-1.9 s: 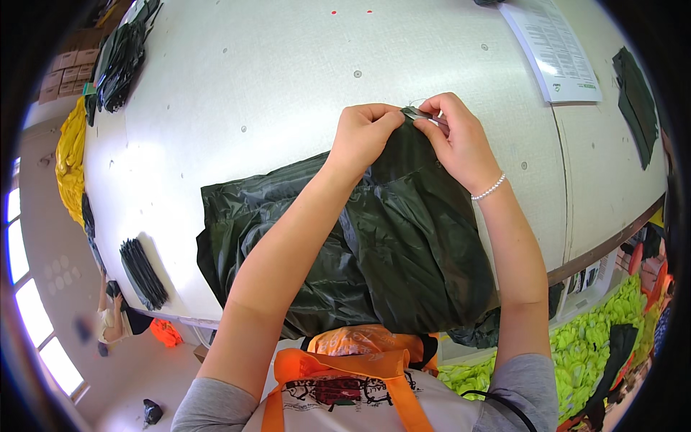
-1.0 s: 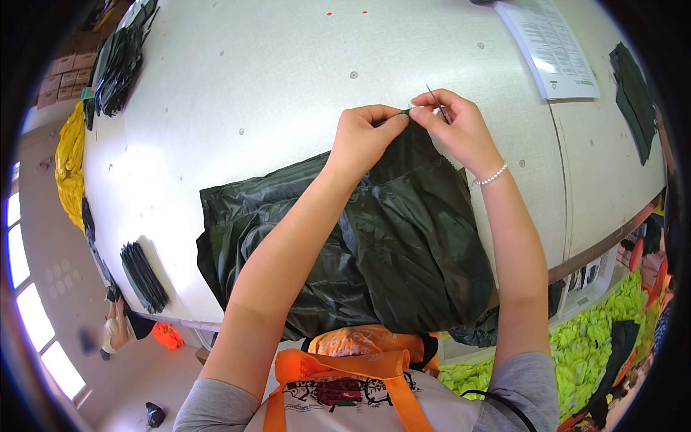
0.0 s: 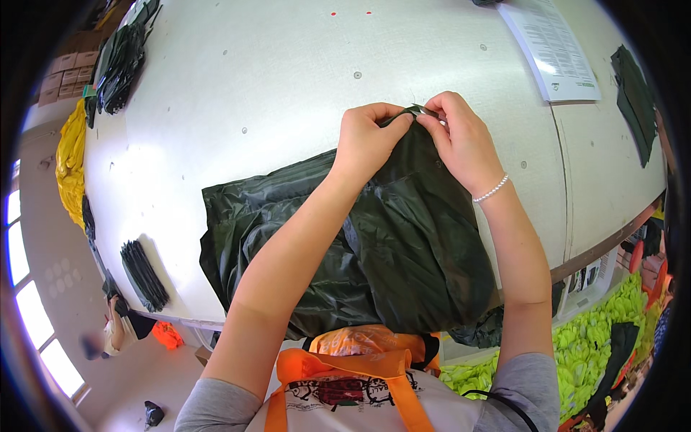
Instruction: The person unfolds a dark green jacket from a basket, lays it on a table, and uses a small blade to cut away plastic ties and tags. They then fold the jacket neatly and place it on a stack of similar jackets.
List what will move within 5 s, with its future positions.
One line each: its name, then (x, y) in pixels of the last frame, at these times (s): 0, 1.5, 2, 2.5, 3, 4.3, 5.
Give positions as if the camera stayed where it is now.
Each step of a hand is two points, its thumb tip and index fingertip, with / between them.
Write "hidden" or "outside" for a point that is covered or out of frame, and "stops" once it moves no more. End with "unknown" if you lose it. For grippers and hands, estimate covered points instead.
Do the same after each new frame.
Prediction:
dark green jacket: (362, 243) (359, 245) (357, 247) (357, 245) (342, 246) outside outside
small metal thread snips: (432, 112) (451, 155) (452, 160) (450, 157) hidden (546, 176) (546, 176)
left hand: (408, 118)/(406, 118) (389, 144)/(393, 141) (396, 155)/(391, 155) (396, 155)/(392, 156) (316, 192)/(302, 171) outside outside
right hand: (422, 117)/(436, 111) (427, 153)/(435, 145) (428, 157)/(433, 162) (423, 157)/(432, 162) (466, 156)/(473, 150) (334, 378)/(305, 366) outside

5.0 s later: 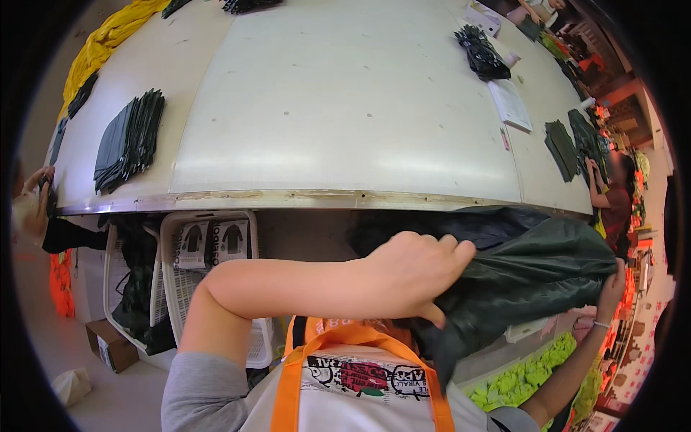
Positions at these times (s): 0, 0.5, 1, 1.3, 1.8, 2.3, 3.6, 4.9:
dark green jacket: (507, 275) (454, 113) (393, 40) (388, 74) (367, 93) (349, 100) (359, 99) (393, 113)

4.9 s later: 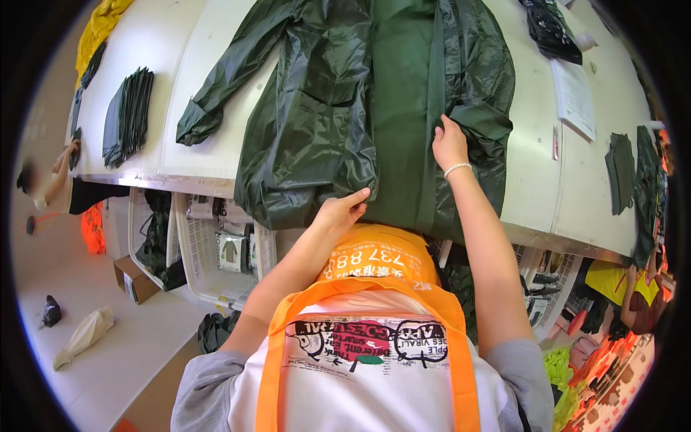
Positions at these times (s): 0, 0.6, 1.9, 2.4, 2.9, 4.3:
dark green jacket: (378, 97) (380, 81) (388, 98) (387, 99) (387, 100) (366, 69)
left hand: (363, 193)/(360, 194) (264, 92)/(271, 91) (401, 153)/(402, 157) (397, 158)/(401, 160) (397, 166)/(395, 158) (320, 43)/(323, 51)
right hand: (433, 131)/(438, 122) (446, 132)/(458, 129) (399, 168)/(403, 172) (411, 169)/(411, 173) (409, 165)/(410, 169) (384, 13)/(388, 13)

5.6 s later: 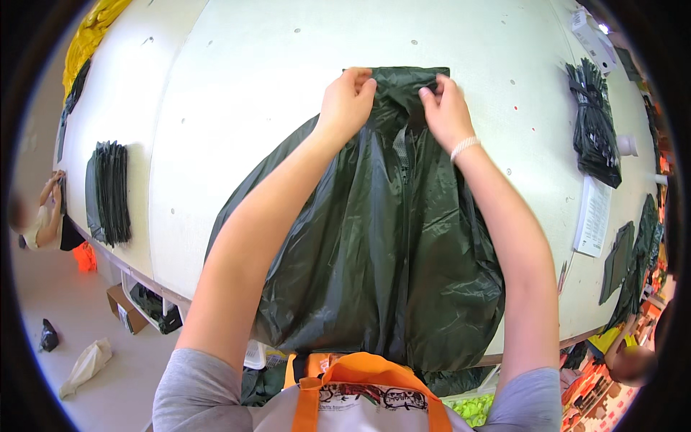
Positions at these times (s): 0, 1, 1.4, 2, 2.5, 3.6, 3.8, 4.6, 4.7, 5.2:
dark green jacket: (378, 232) (384, 232) (380, 232) (377, 229) (387, 225) (379, 249) (382, 250) (377, 252) (378, 254) (380, 266)
left hand: (367, 81)/(368, 79) (390, 146)/(364, 154) (388, 134)/(384, 149) (394, 145)/(383, 160) (400, 246)/(387, 263) (298, 276)/(280, 252) (299, 256)/(280, 236) (383, 285)/(379, 293) (381, 292)/(377, 299) (378, 351)/(368, 356)
right hand: (421, 96)/(425, 97) (410, 151)/(415, 151) (400, 146)/(401, 142) (398, 169)/(401, 155) (402, 265)/(405, 261) (452, 294)/(476, 280) (455, 277)/(480, 262) (380, 298)/(387, 291) (383, 296)/(389, 290) (383, 361)/(389, 360)

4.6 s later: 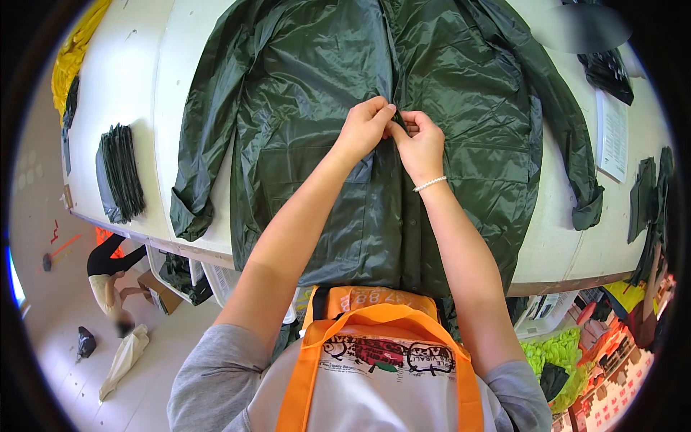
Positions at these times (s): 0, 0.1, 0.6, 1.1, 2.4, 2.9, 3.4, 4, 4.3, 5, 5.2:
dark green jacket: (389, 124) (390, 125) (392, 127) (391, 125) (397, 126) (398, 109) (396, 110) (383, 97) stops
small metal thread snips: (592, 179) (592, 179) (592, 179) (592, 179) (592, 179) (592, 179) (592, 179) (581, 241) (578, 232) (300, 113) (291, 122)
left hand: (392, 106)/(388, 119) (389, 109)/(387, 123) (400, 215)/(387, 227) (395, 223)/(389, 226) (404, 240)/(392, 252) (400, 225)/(395, 242) (404, 228)/(390, 236) (389, 241)/(380, 237) (267, 141)/(250, 115) (252, 102)/(252, 101) (251, 100)/(251, 100)
right hand: (390, 123)/(398, 118) (394, 122)/(400, 119) (407, 233)/(415, 233) (395, 236)/(405, 236) (400, 261)/(408, 257) (405, 251)/(410, 247) (557, 204)/(559, 200) (575, 247)/(573, 250) (561, 240)/(557, 238) (269, 98)/(264, 121) (268, 101)/(258, 125)

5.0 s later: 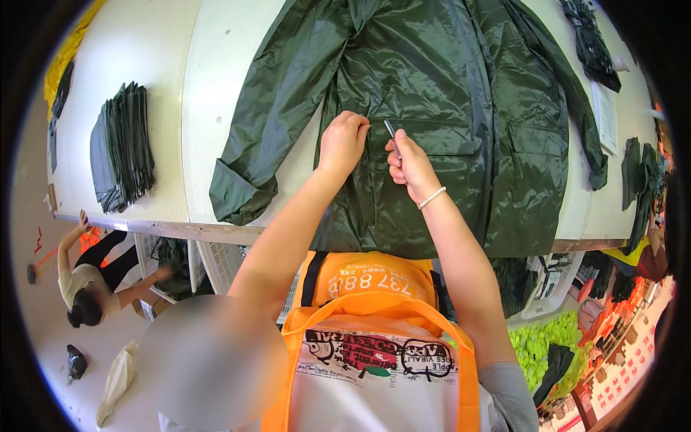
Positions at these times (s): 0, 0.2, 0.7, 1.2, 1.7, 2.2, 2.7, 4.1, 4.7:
dark green jacket: (443, 113) (443, 113) (443, 113) (443, 113) (443, 121) (440, 133) (434, 142) stops
small metal thread snips: (393, 137) (380, 139) (375, 124) (455, 144) (477, 93) (491, 116) (494, 135) (492, 145) (483, 132)
left hand: (366, 126)/(364, 124) (363, 123)/(361, 123) (362, 119)/(360, 117) (346, 189)/(337, 186) (387, 106)/(380, 94) (463, 134)/(468, 130) (467, 128)/(466, 126) (465, 125)/(467, 122) (469, 122)/(468, 119)
right hand: (401, 129)/(388, 149) (388, 128)/(373, 151) (382, 122)/(372, 142) (462, 153)/(459, 140) (464, 99)/(469, 104) (493, 120)/(486, 121) (487, 140)/(491, 137) (486, 151)/(491, 147) (480, 140)/(484, 140)

